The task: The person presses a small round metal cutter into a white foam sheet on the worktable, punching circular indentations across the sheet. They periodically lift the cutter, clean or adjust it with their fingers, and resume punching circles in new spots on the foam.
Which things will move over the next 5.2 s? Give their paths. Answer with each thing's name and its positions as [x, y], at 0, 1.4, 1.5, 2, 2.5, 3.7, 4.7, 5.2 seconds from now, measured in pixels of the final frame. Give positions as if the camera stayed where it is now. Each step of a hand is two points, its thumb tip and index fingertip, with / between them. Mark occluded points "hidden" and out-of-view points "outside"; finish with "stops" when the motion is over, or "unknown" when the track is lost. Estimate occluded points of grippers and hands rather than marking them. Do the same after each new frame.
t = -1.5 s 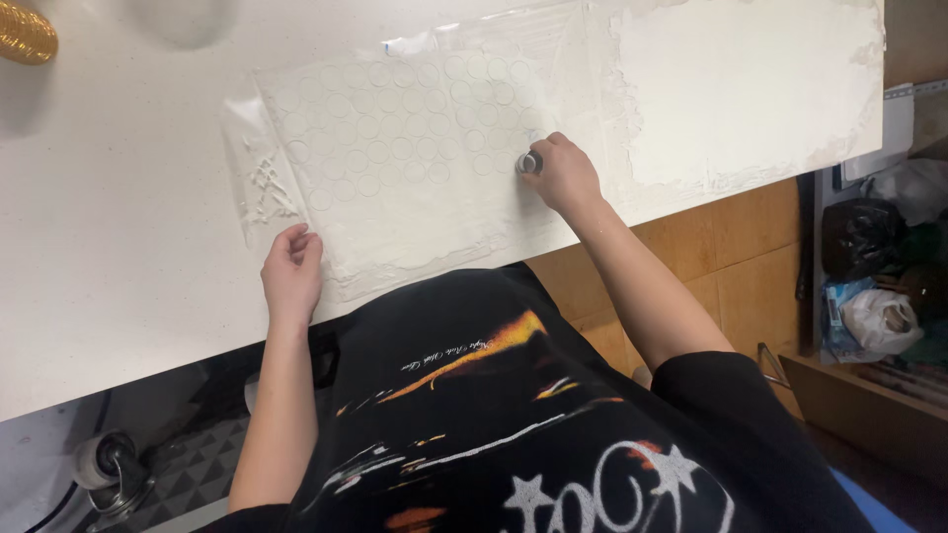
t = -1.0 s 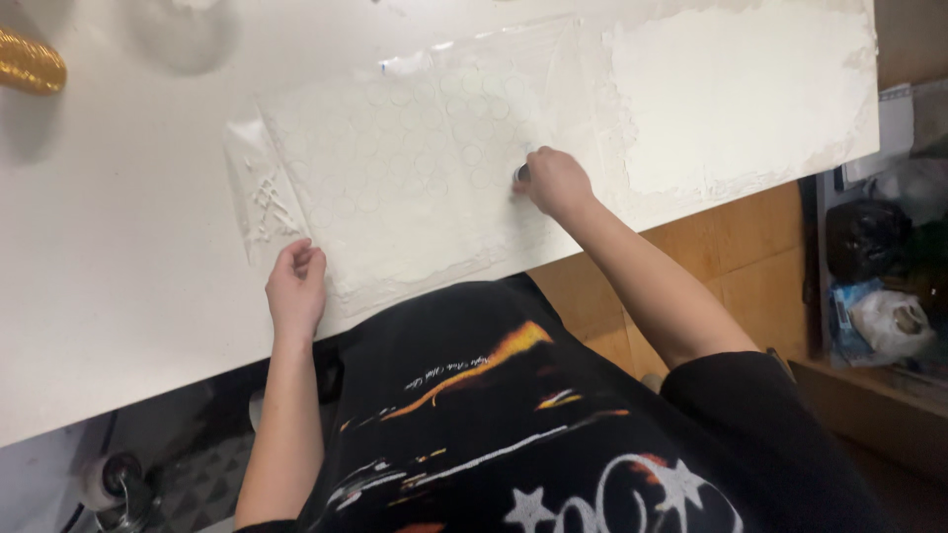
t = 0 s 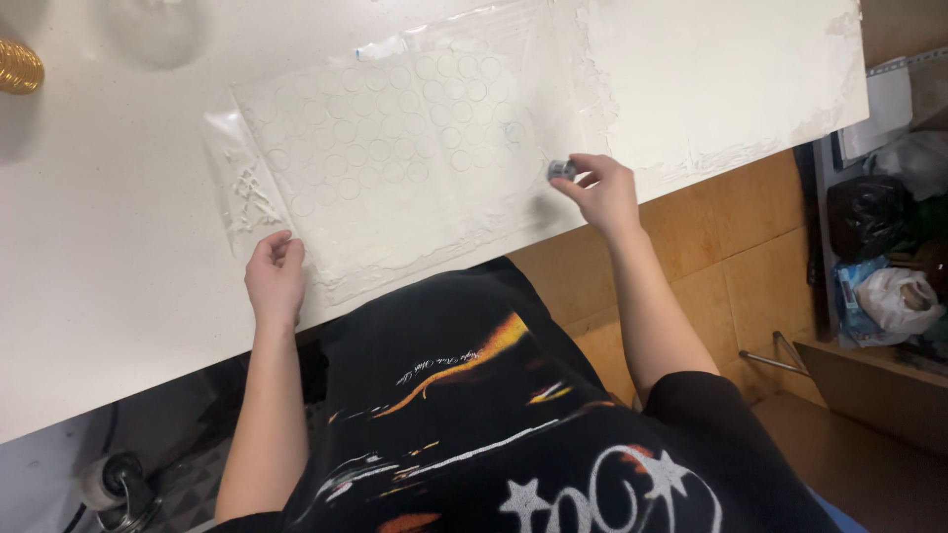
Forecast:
small round metal cutter: [560, 172] [531, 159] [531, 158] [530, 147] [534, 170] [360, 217] [352, 215] [381, 206]
left hand: [297, 243]/[289, 235] [304, 248]/[297, 243] [304, 249]/[297, 242] [303, 238]/[294, 230] [289, 255]/[280, 246] [325, 285]/[321, 265] stops
right hand: [554, 182]/[571, 157] [530, 175]/[546, 160] [532, 170]/[531, 148] [530, 166]/[547, 152] [530, 179]/[541, 162] [368, 234]/[365, 215] [361, 231]/[358, 211] [385, 224]/[377, 197]

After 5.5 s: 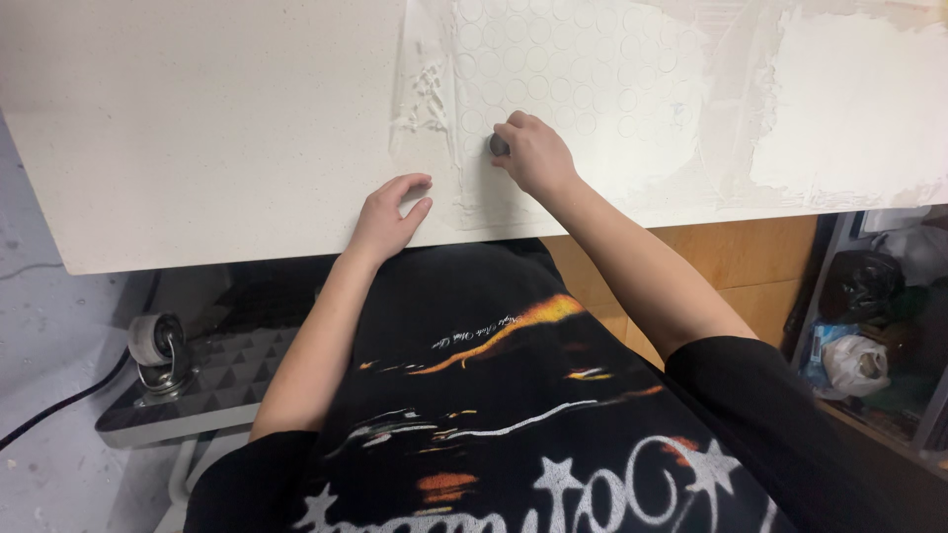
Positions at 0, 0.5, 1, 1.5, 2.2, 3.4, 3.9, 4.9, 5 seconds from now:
small round metal cutter: [498, 145] [493, 145] [489, 145] [521, 141] [511, 144] [546, 146] [539, 142] [559, 133] [584, 132]
right hand: [497, 162]/[498, 136] [495, 160]/[501, 149] [490, 161]/[495, 145] [516, 157]/[525, 135] [505, 159]/[530, 149] [544, 163]/[550, 135] [534, 159]/[543, 134] [546, 150]/[568, 135] [572, 145]/[592, 128]

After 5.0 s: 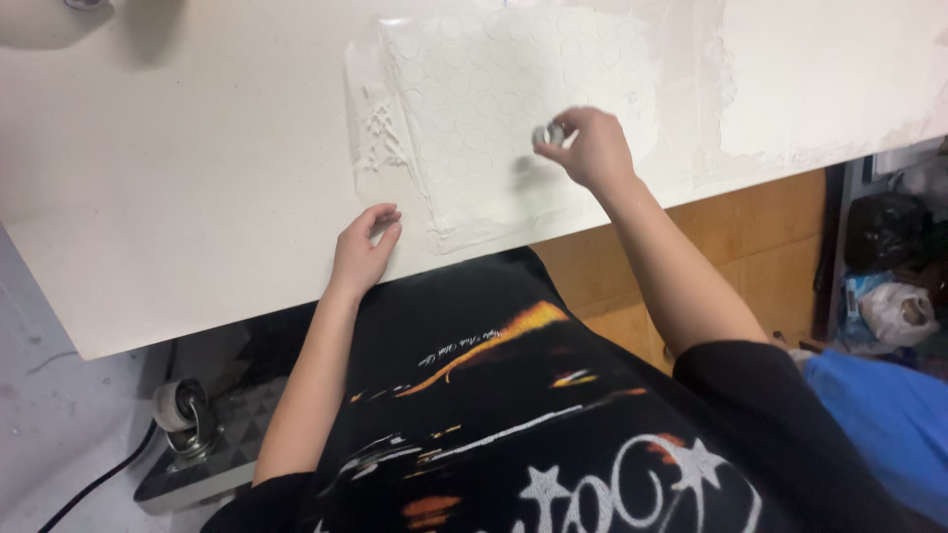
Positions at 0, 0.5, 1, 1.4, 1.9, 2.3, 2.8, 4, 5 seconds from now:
small round metal cutter: [548, 136] [533, 150] [528, 150] [522, 149] [523, 148] [567, 149] [547, 154] [582, 153] [583, 149]
right hand: [538, 151]/[555, 131] [530, 168]/[537, 143] [521, 167]/[544, 151] [522, 168]/[541, 151] [517, 166]/[538, 148] [559, 166]/[566, 139] [543, 169]/[549, 144] [577, 166]/[587, 139] [577, 167]/[587, 141]

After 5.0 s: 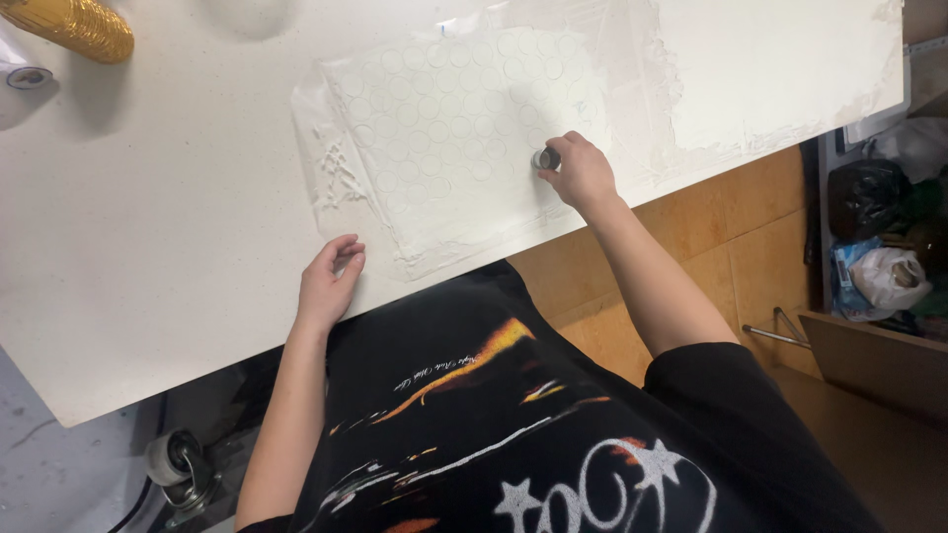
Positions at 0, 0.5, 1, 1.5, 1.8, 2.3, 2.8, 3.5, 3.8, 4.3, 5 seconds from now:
small round metal cutter: [547, 158] [541, 159] [539, 158] [577, 161] [560, 161] [552, 161] [550, 158] [541, 148] [547, 145] [577, 151] [564, 152]
left hand: [361, 256]/[355, 239] [359, 255]/[353, 237] [357, 254]/[350, 236] [345, 256]/[336, 243] [344, 256]/[333, 246] [343, 252]/[331, 243] [343, 248]/[331, 239] [343, 234]/[328, 222] [342, 234]/[328, 222] [341, 237]/[327, 226] [341, 243]/[327, 232]
right hand: [542, 176]/[549, 150] [534, 174]/[552, 159] [533, 176]/[552, 159] [570, 175]/[581, 151] [557, 177]/[562, 151] [552, 173]/[555, 151] [551, 175]/[558, 153] [545, 164]/[551, 150] [547, 160]/[553, 139] [579, 162]/[573, 138] [566, 166]/[564, 143]

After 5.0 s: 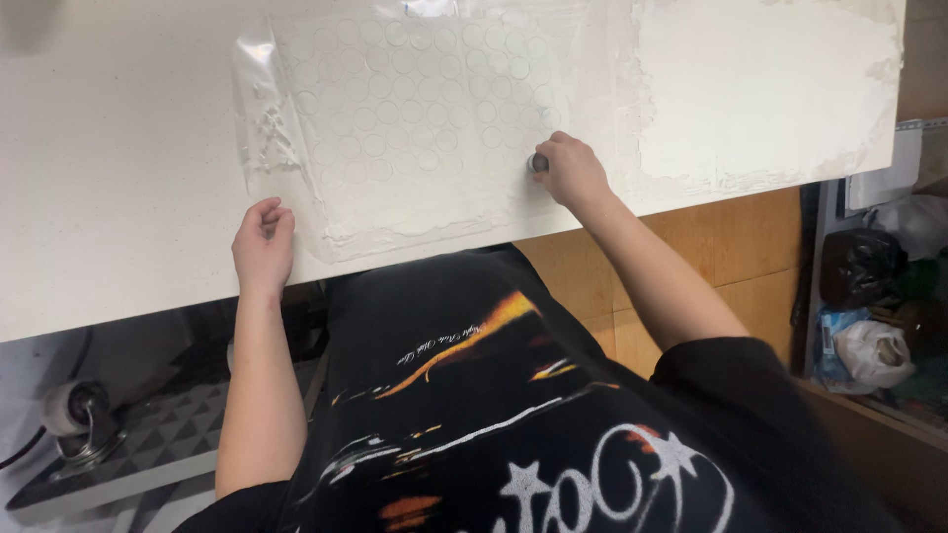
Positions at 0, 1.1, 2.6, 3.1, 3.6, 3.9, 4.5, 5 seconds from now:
small round metal cutter: [538, 163] [565, 142] [558, 211] [569, 209] [520, 207] [565, 181] [585, 118] [563, 127]
left hand: [289, 215]/[279, 202] [287, 205]/[276, 192] [292, 218]/[286, 205] [292, 214]/[290, 197] [464, 173]/[494, 179] [523, 158]/[549, 169] [572, 116]/[574, 99] [566, 131]/[565, 102]
right hand: [538, 177]/[539, 154] [555, 153]/[572, 131] [536, 196]/[583, 214] [557, 210]/[591, 207] [518, 228]/[534, 186] [566, 202]/[575, 163] [594, 135]/[587, 101] [577, 136]/[565, 113]

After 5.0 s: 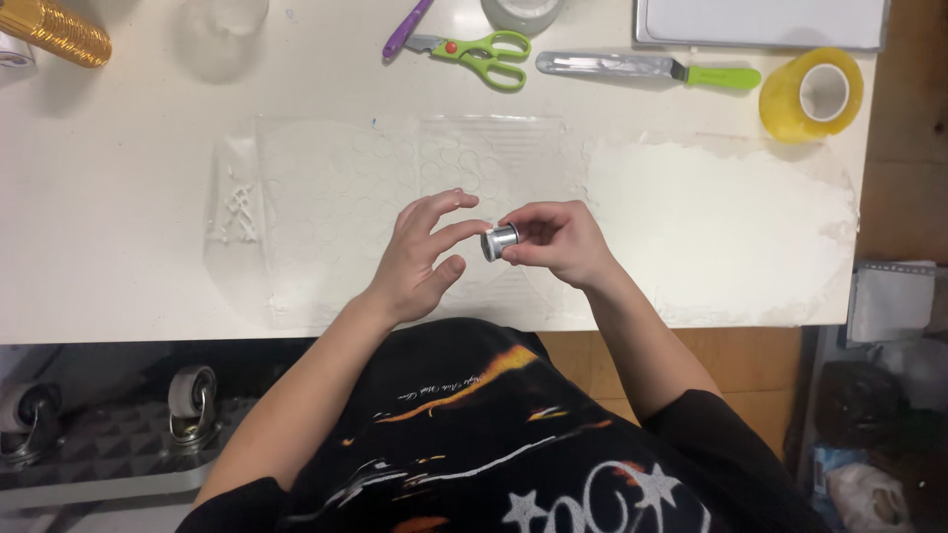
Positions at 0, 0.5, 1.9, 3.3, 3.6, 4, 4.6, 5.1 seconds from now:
small round metal cutter: [499, 241] [462, 268] [367, 273] [449, 288] [441, 276] [445, 272] [458, 256] [411, 271]
left hand: [468, 261]/[487, 229] [430, 324]/[449, 277] [303, 340]/[324, 296] [263, 24]/outside [253, 33]/[251, 25] [266, 40]/[252, 37] [263, 80]/[217, 22] [340, 313]/[349, 278]
right hand: [509, 253]/[504, 229] [471, 268]/[467, 258] [374, 252]/[370, 272] [465, 276]/[444, 296] [456, 265]/[437, 284] [461, 261]/[441, 277] [480, 245]/[450, 259] [429, 268]/[413, 256]

